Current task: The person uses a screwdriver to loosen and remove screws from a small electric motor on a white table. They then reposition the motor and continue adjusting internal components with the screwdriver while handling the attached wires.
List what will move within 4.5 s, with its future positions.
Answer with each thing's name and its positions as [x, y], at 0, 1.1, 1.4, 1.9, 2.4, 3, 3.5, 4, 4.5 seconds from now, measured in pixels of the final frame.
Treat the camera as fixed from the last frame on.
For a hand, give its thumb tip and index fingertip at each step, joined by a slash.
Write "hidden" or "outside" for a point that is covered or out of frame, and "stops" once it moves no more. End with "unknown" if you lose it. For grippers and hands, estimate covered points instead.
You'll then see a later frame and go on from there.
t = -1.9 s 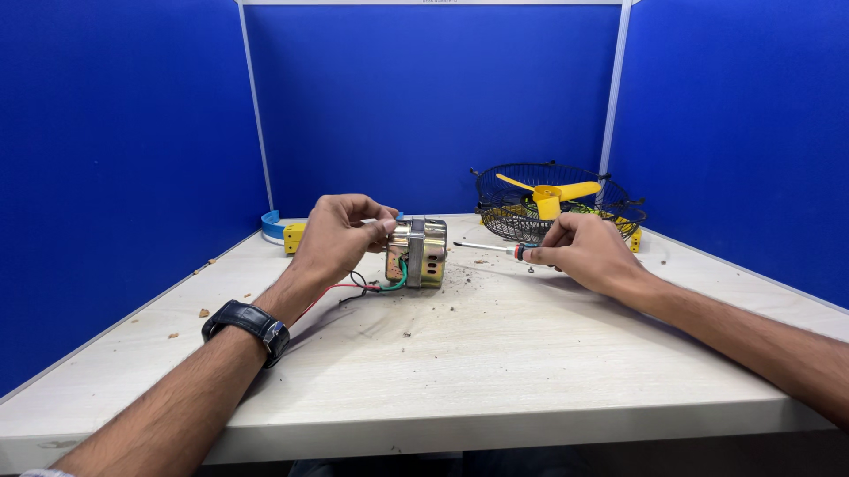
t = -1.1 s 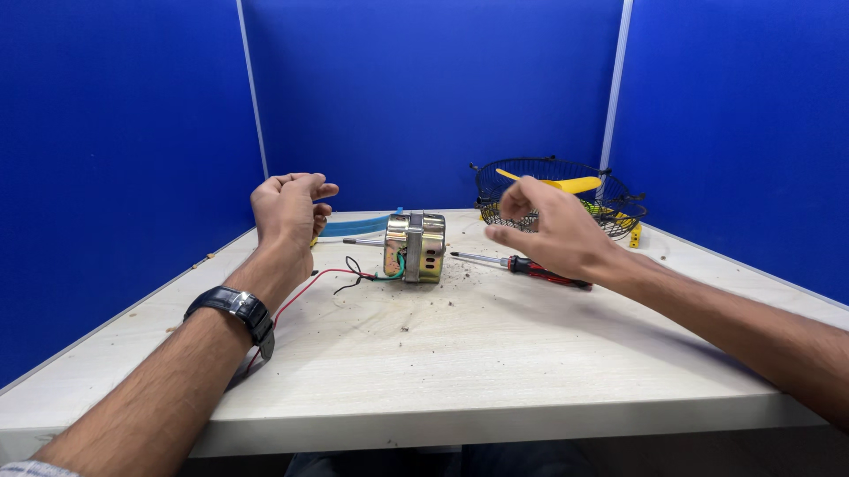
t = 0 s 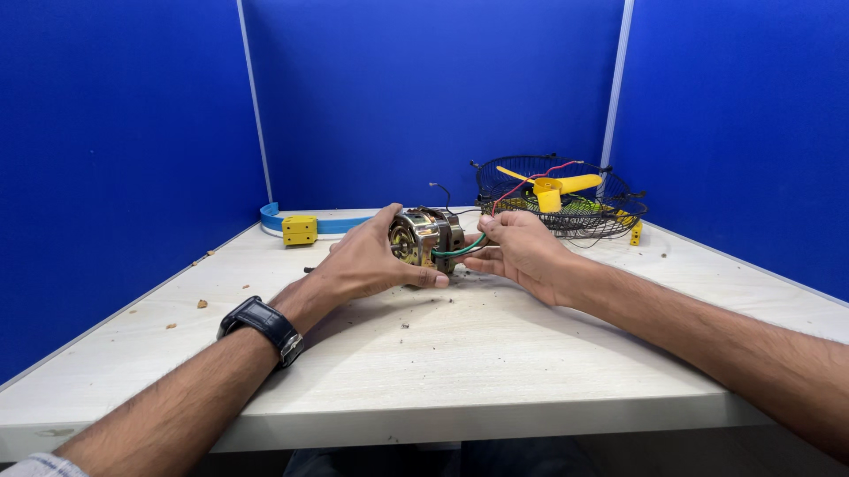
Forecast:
small metal electric motor: [426, 240] [445, 240] [437, 224] [449, 229] [434, 219] [424, 218] [426, 225] [426, 220] [410, 225]
red and black motor wires with green sleeve: [486, 233] [487, 245] [485, 224] [490, 215] [453, 158] [429, 148] [467, 177] [483, 178] [483, 196]
left hand: [441, 286]/[396, 211] [428, 294]/[424, 212] [428, 277]/[414, 198] [438, 279]/[430, 205] [426, 246]/[412, 207] [418, 224]/[407, 225] [423, 241]/[408, 224] [419, 228]/[411, 225] [407, 220]/[388, 236]
right hand: [485, 217]/[478, 234] [485, 230]/[487, 243] [489, 204]/[480, 210] [487, 182]/[483, 177] [498, 171]/[479, 166] [474, 189]/[456, 181] [456, 202]/[450, 194] [472, 187]/[471, 186] [495, 171]/[479, 176]

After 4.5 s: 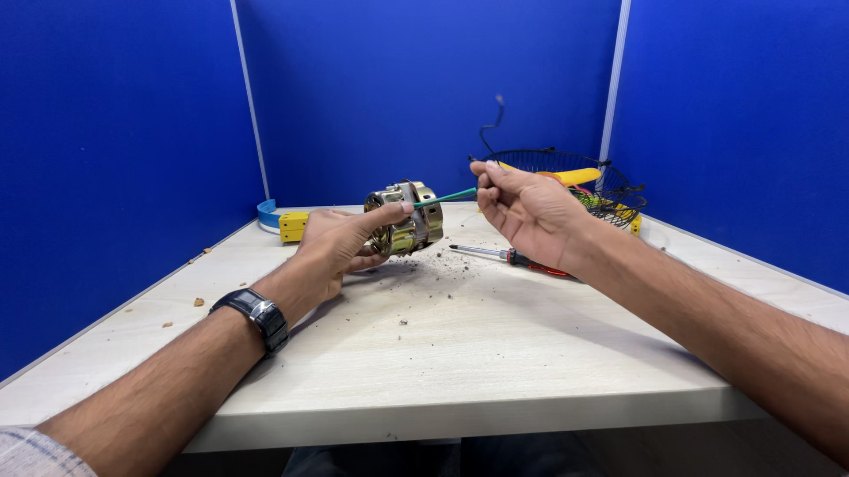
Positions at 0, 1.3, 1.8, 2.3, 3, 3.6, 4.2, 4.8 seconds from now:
small metal electric motor: [403, 219] [392, 235] [395, 250] stops
red and black motor wires with green sleeve: [478, 189] [468, 209] [449, 206] [451, 207] [442, 221] [410, 219] [406, 224] [403, 219]
left hand: [401, 214]/[383, 232] [404, 255]/[365, 238] [461, 260]/[447, 221] [429, 228]/[433, 227] [420, 232]/[436, 225] [370, 219]/[392, 212] [385, 235]/[388, 237] [400, 228]/[390, 236]
right hand: [489, 164]/[473, 169] [492, 182]/[478, 193] [478, 180]/[461, 188] [478, 188]/[469, 197] [449, 201]/[452, 209] [415, 212]/[414, 221] [419, 212]/[420, 213] [408, 222]/[400, 227]

